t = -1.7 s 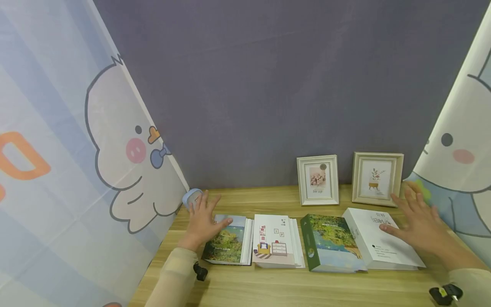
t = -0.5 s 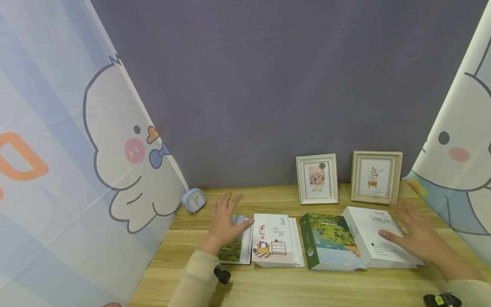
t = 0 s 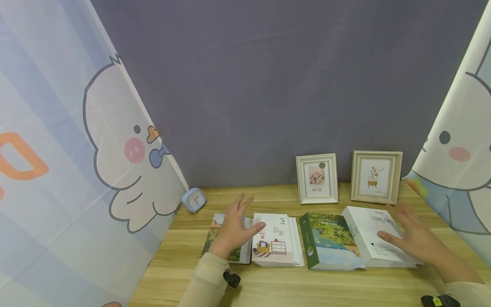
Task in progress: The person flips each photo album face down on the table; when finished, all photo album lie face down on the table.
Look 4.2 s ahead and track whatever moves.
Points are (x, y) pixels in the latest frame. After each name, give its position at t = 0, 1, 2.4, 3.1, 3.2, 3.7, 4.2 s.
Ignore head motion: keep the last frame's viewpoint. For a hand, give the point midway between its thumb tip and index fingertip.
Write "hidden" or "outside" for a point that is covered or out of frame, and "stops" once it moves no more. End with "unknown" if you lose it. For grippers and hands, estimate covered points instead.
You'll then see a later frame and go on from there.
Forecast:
left hand: (258, 213) (279, 217) (322, 227) (337, 231) (339, 232) (350, 238) (360, 244)
right hand: (390, 221) (392, 225) (392, 238) (391, 243) stops

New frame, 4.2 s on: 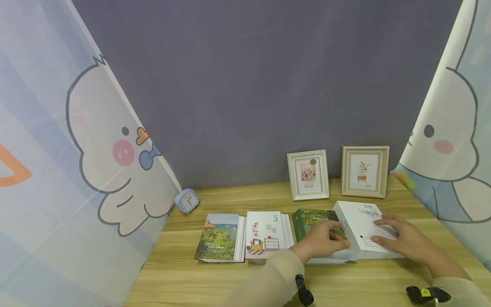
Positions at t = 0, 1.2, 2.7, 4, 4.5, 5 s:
white photo album with black text: (367, 229) (367, 229) (364, 224) (360, 222) (360, 220) (363, 218)
left hand: (351, 237) (364, 249) (359, 235) (354, 226) (358, 226) (361, 224)
right hand: (380, 236) (379, 236) (379, 230) (375, 225) (377, 221) (383, 219)

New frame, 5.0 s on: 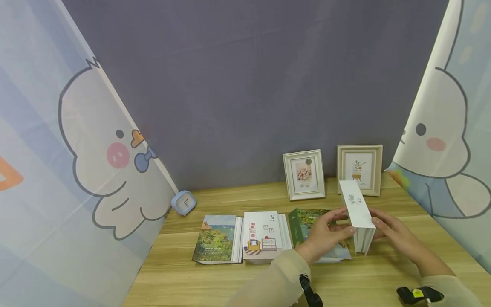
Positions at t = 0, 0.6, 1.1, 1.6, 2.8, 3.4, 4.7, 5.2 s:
white photo album with black text: (358, 217) (363, 217) (366, 218) (369, 219) (370, 224) stops
left hand: (356, 223) (362, 227) (365, 237) (367, 244) (364, 249) (363, 250) (357, 243) (344, 237)
right hand: (377, 217) (381, 214) (386, 213) (395, 215) (401, 225) (402, 228) (398, 224) (388, 220)

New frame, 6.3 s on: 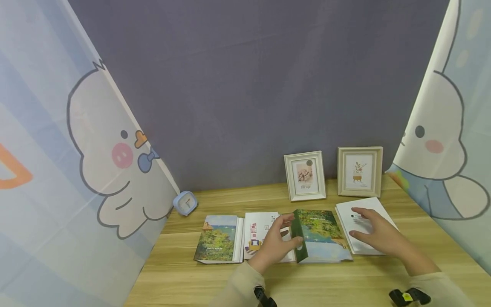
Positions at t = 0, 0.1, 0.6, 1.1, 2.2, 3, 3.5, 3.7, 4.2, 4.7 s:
left hand: (301, 230) (299, 230) (296, 235) (298, 240) (307, 250) (301, 239) (300, 239) (300, 240) (303, 245) (302, 244)
right hand: (355, 225) (351, 226) (335, 233) (331, 242) (328, 250) stops

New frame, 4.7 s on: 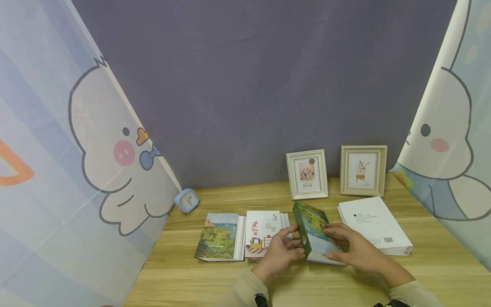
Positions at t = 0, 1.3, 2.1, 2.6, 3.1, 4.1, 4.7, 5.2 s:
left hand: (303, 243) (299, 235) (301, 235) (306, 239) (308, 238) (312, 247) (314, 251) (314, 251)
right hand: (327, 248) (325, 247) (323, 243) (325, 238) (328, 236) (334, 231) (342, 234) (345, 237)

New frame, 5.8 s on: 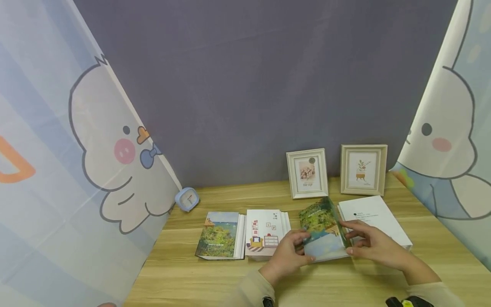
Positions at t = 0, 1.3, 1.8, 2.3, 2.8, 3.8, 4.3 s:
left hand: (316, 251) (314, 251) (316, 252) (316, 253) (314, 251) (263, 229) (247, 234)
right hand: (347, 240) (351, 247) (352, 248) (351, 248) (352, 244) (332, 225) (310, 226)

